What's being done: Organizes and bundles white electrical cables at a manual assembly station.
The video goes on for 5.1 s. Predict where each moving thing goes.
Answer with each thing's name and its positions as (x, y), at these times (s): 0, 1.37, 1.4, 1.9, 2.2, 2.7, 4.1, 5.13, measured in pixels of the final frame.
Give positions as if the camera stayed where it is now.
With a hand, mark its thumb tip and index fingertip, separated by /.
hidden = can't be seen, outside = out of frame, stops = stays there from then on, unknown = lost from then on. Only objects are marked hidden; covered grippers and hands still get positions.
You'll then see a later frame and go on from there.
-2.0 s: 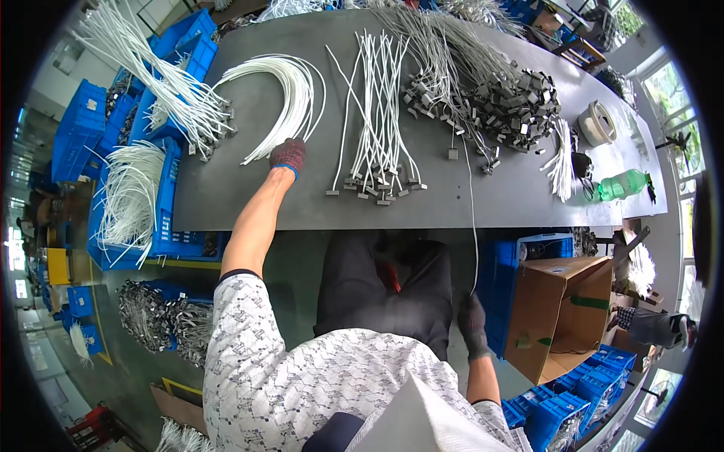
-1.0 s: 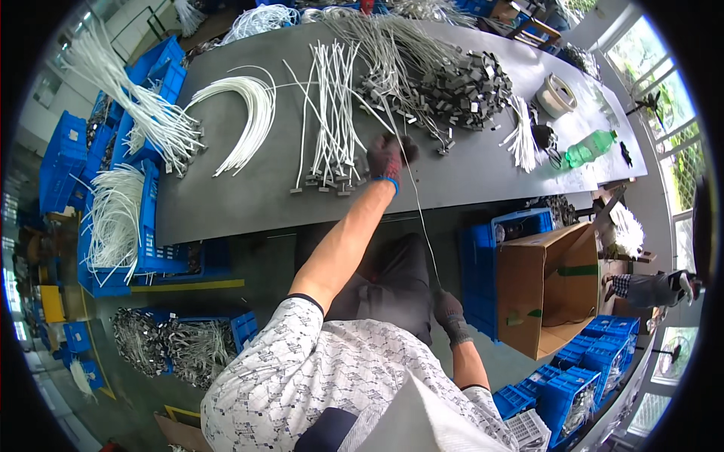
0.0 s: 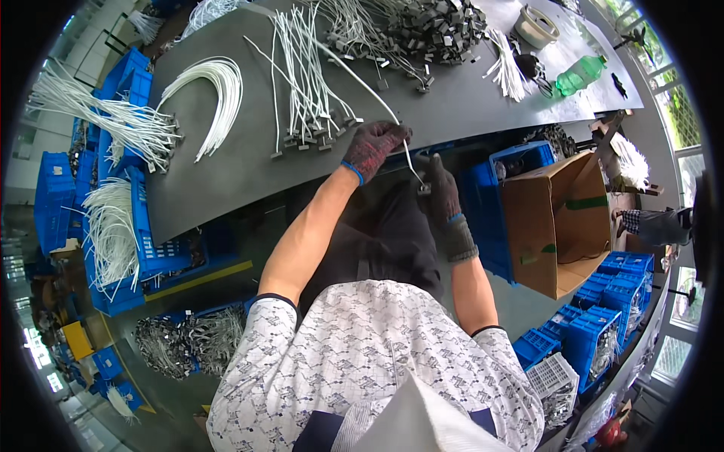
thin grey wire with metal end block: hidden (401, 100) (410, 111) (442, 174) (445, 180) (437, 156) (421, 193) hidden
white sleeve tube: hidden hidden hidden (235, 79) (246, 89) (323, 38) (361, 92) hidden
left hand: (404, 131)/(408, 138) (214, 159)/(212, 159) (216, 161)/(214, 160) (224, 170)/(224, 169) (279, 164)/(282, 156) (401, 80)/(402, 81) (408, 167)/(411, 174) (282, 79)/(249, 89)
right hand: (434, 159)/(412, 169) (421, 181)/(421, 183) (425, 191)/(427, 195) (453, 277)/(456, 278) (451, 278)/(453, 278) (445, 251)/(446, 250) (421, 173)/(415, 168) (401, 109)/(405, 105)

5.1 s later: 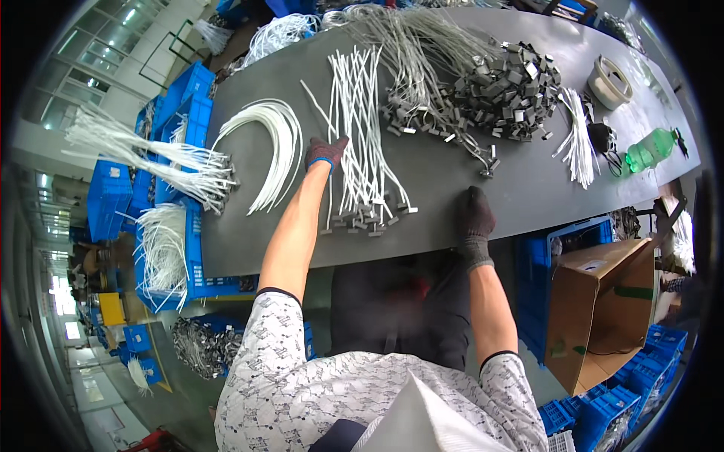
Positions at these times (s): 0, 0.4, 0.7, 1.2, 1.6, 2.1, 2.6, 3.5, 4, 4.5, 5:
bundle of white sleeved cables with metal ends: (359, 141) (373, 142) (347, 147) (303, 154) (271, 139) (272, 146) (271, 146) (263, 161) (280, 171) (279, 181) (282, 192)
white tie strip: hidden hidden hidden hidden hidden hidden (572, 144) (552, 171) (399, 160) (299, 248) (306, 221)
left hand: (347, 140)/(315, 142) (379, 147)/(351, 129) (361, 153)/(356, 152) (322, 135)/(323, 143) (285, 122)/(274, 102) (268, 124)/(266, 115) (265, 126)/(261, 113) (274, 142)/(265, 125) (326, 156)/(332, 127) (320, 171)/(307, 163) (330, 170)/(333, 176)
right hand: (465, 194)/(471, 189) (471, 198)/(477, 193) (469, 195)/(474, 190) (472, 197)/(478, 192) (464, 201)/(471, 188) (549, 166)/(553, 167) (542, 180)/(545, 180) (522, 215)/(526, 217) (404, 172)/(412, 174) (309, 253)/(315, 252) (300, 229)/(297, 224)

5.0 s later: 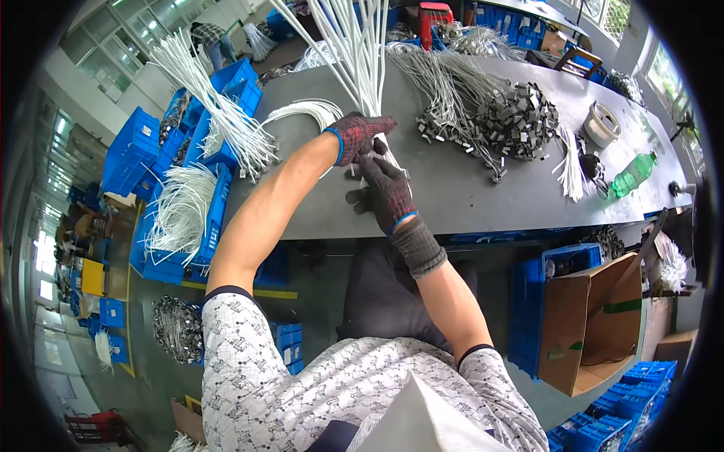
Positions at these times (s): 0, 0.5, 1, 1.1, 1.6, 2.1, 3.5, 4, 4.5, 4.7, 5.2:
white tie strip: (382, 147) (389, 148) (398, 126) (393, 120) (386, 126) (379, 129) (383, 130) (389, 128) (385, 129) (381, 133) (383, 138)
left hand: (394, 129)/(390, 139) (370, 144)/(364, 141) (383, 111)/(391, 114) (394, 113)/(399, 114) (392, 113)/(393, 113) (382, 119)/(380, 124) (352, 114)/(362, 124) (380, 113)/(388, 112) (383, 118)/(388, 117) (375, 122)/(377, 118) (377, 123)/(373, 116)
right hand: (370, 160)/(361, 162) (409, 159)/(401, 171) (418, 111)/(417, 107) (406, 98)/(406, 90) (400, 117)/(399, 122) (394, 113)/(392, 123) (405, 139)/(406, 139) (402, 118)/(398, 114) (396, 121)/(394, 127) (391, 127)/(384, 131) (389, 131)/(387, 139)

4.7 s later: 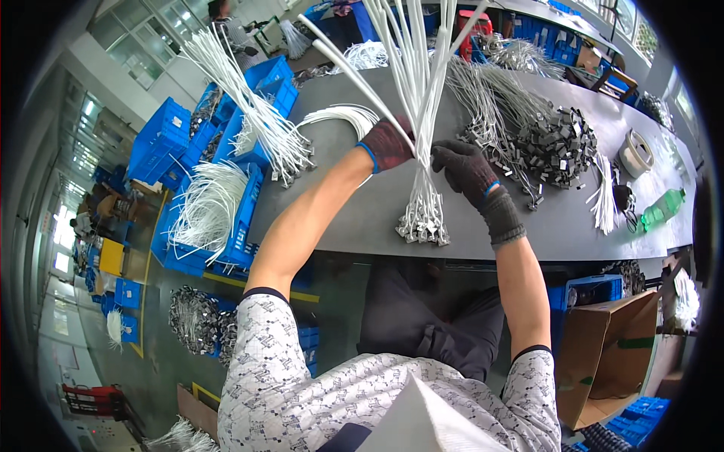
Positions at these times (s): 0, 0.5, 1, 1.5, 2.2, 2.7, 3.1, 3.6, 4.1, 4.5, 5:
bundle of white sleeved cables with metal ends: (423, 145) (426, 152) (448, 157) (362, 155) (239, 133) (250, 140) stops
thin grey wire with metal end block: hidden hidden hidden hidden hidden hidden (512, 155) (526, 199) (527, 268) (498, 256) (496, 286)
white sleeve tube: hidden hidden hidden hidden hidden hidden (384, 131) (384, 133) (425, 164) (427, 116) (479, 131)
left hand: (420, 143)/(422, 138) (422, 143)/(419, 135) (419, 160)/(417, 164) (384, 135)/(384, 137) (261, 120)/(253, 123) (324, 192)/(314, 180) (352, 193)/(349, 194) (381, 210)/(382, 208) (482, 231)/(483, 229) (493, 177)/(494, 177) (501, 214)/(501, 214)
right hand: (438, 150)/(429, 153) (436, 154)/(432, 162) (453, 161)/(454, 158) (468, 196)/(470, 188) (528, 332)/(527, 329) (526, 301)/(526, 299) (524, 213)/(534, 206) (517, 267)/(519, 264) (499, 373)/(498, 374) (506, 356)/(505, 359) (502, 358)/(500, 355)

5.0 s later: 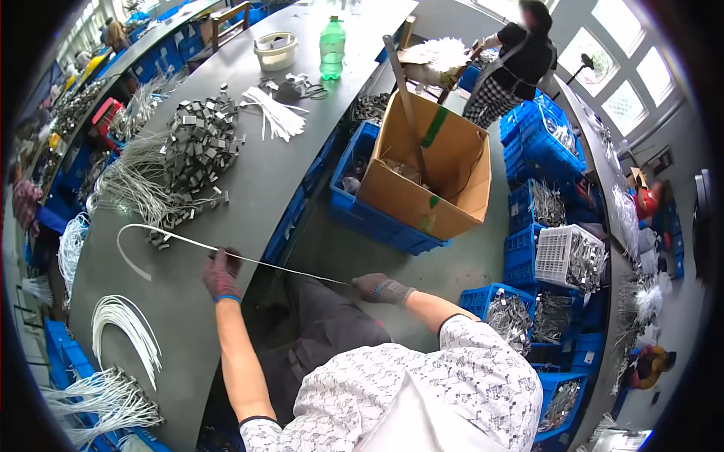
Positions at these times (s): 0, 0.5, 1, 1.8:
thin grey wire with metal end block: (288, 270) (248, 266) (274, 280) (198, 300)
white sleeve tube: (141, 226) (135, 227) (174, 235) (151, 252)
left hand: (212, 250)/(213, 248) (203, 255)/(207, 255) (241, 263)/(246, 258) (180, 309)/(174, 310)
right hand: (361, 288)/(359, 287) (307, 295)/(307, 290) (261, 263)/(256, 275) (216, 220)/(213, 202)

